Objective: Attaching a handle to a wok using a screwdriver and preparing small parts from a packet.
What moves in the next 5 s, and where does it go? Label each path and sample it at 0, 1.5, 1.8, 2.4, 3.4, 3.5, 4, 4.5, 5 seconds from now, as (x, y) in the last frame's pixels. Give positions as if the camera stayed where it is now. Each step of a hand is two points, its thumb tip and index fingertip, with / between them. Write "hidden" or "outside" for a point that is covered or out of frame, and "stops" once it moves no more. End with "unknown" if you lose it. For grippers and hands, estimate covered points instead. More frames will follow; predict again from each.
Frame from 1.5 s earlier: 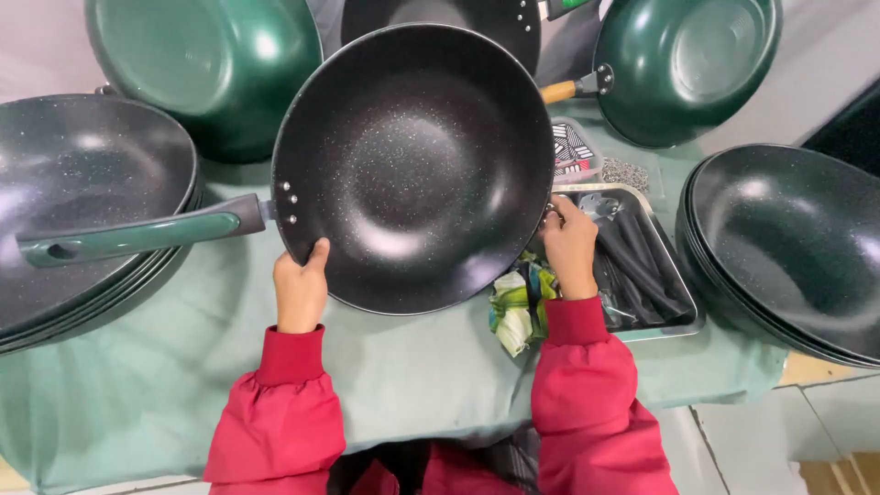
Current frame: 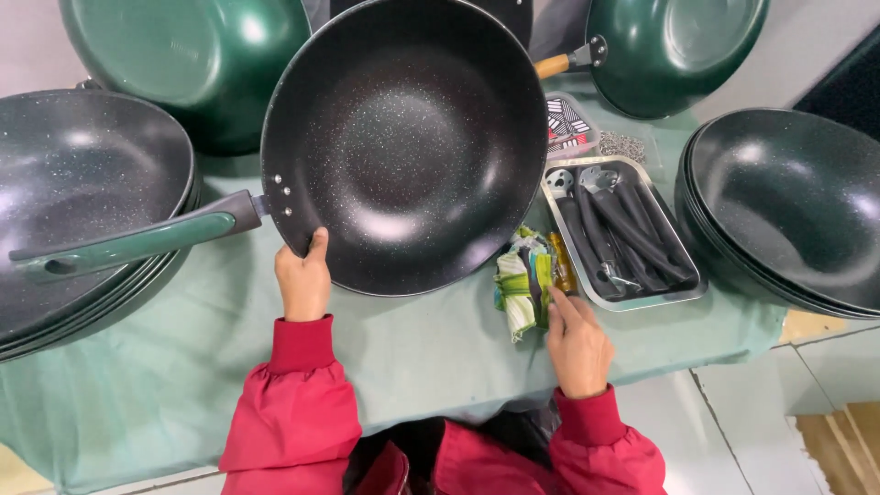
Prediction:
black speckled wok with dark green handle: (404, 146) (406, 148) (408, 145) (409, 144) (420, 152) (425, 154) (439, 156) (441, 155) (431, 154)
screwdriver with amber handle: (561, 264) (561, 264) (551, 235) (547, 266) (416, 169) (405, 176) (398, 214) (405, 213) (403, 195)
left hand: (320, 232)/(323, 235) (320, 232)/(323, 235) (321, 233)/(325, 237) (320, 234)/(326, 239) (325, 220)/(330, 223) (325, 218)/(332, 223) (334, 217)/(339, 218) (338, 221)/(315, 181) (328, 219)/(311, 178)
right hand: (552, 309)/(551, 289) (552, 281)/(548, 253) (547, 263)/(538, 241) (559, 264)/(559, 263) (492, 167)/(487, 160) (474, 171)/(470, 168) (460, 201)/(459, 199) (462, 202)/(461, 202) (467, 194)/(463, 195)

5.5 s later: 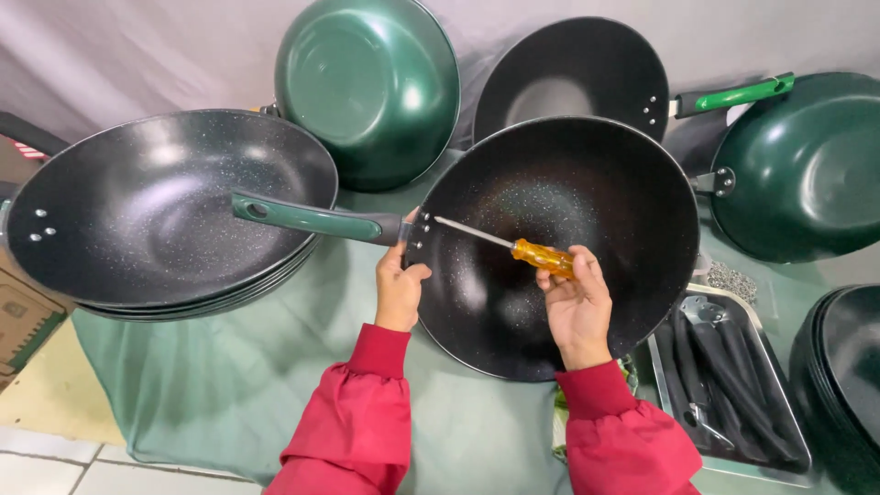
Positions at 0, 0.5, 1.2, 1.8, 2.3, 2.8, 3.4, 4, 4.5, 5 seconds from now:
left hand: (428, 269)/(426, 221) (433, 279)/(428, 246) (436, 280)/(432, 247) (436, 280)/(432, 247) (439, 279)/(436, 244) (433, 277)/(431, 243) (431, 272)/(431, 236) (431, 277)/(429, 245) stops
right hand: (582, 257)/(573, 250) (587, 267)/(581, 261) (576, 269)/(570, 264) (574, 272)/(568, 261) (586, 280)/(619, 245) (594, 278)/(606, 242) (590, 274)/(598, 244) (592, 272)/(592, 254) (595, 272)/(603, 249) (588, 275)/(593, 249)

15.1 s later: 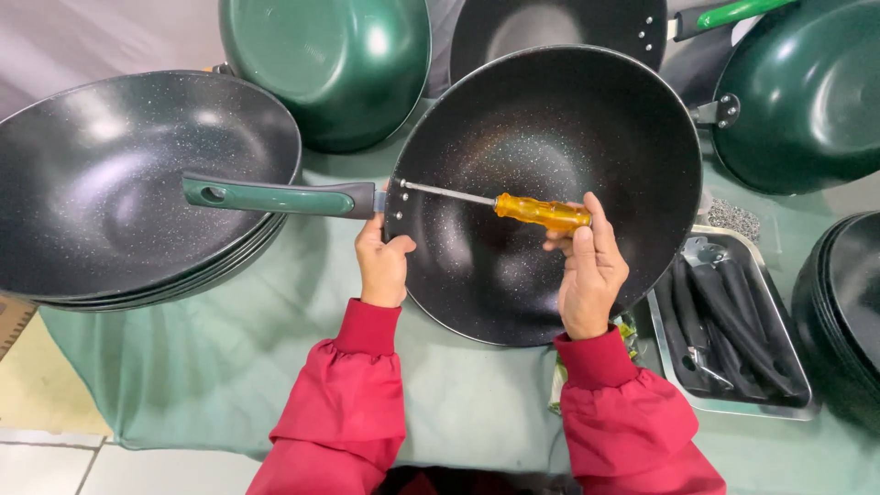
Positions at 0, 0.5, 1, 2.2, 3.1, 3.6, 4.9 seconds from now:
right hand: (585, 230)/(591, 197) (593, 225)/(585, 203) (591, 226)/(581, 205) (586, 223)/(582, 210) (580, 219)/(572, 216) (584, 228)/(585, 209) (570, 227)/(581, 203)

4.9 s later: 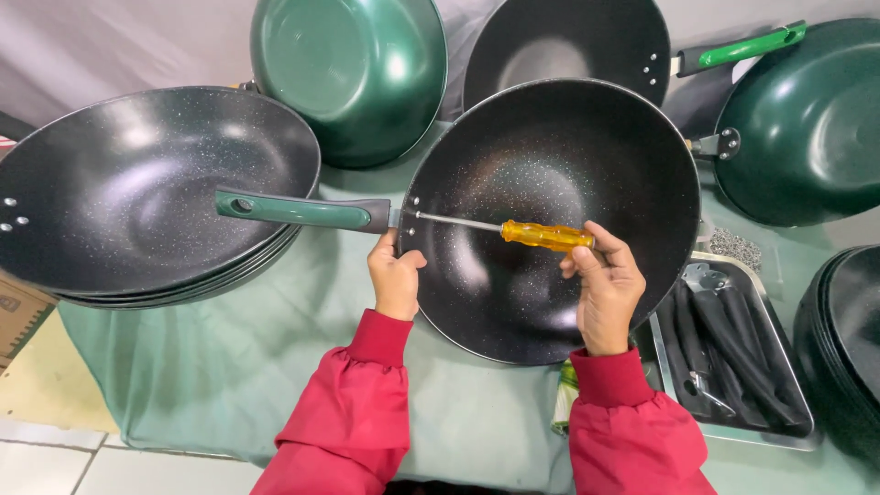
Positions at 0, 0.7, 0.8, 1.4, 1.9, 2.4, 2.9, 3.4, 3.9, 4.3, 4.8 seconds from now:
left hand: (420, 262)/(414, 228) (417, 263)/(411, 232) (419, 263)/(414, 232) (419, 262)/(413, 229) (420, 263)/(411, 223) (421, 262)/(404, 216) stops

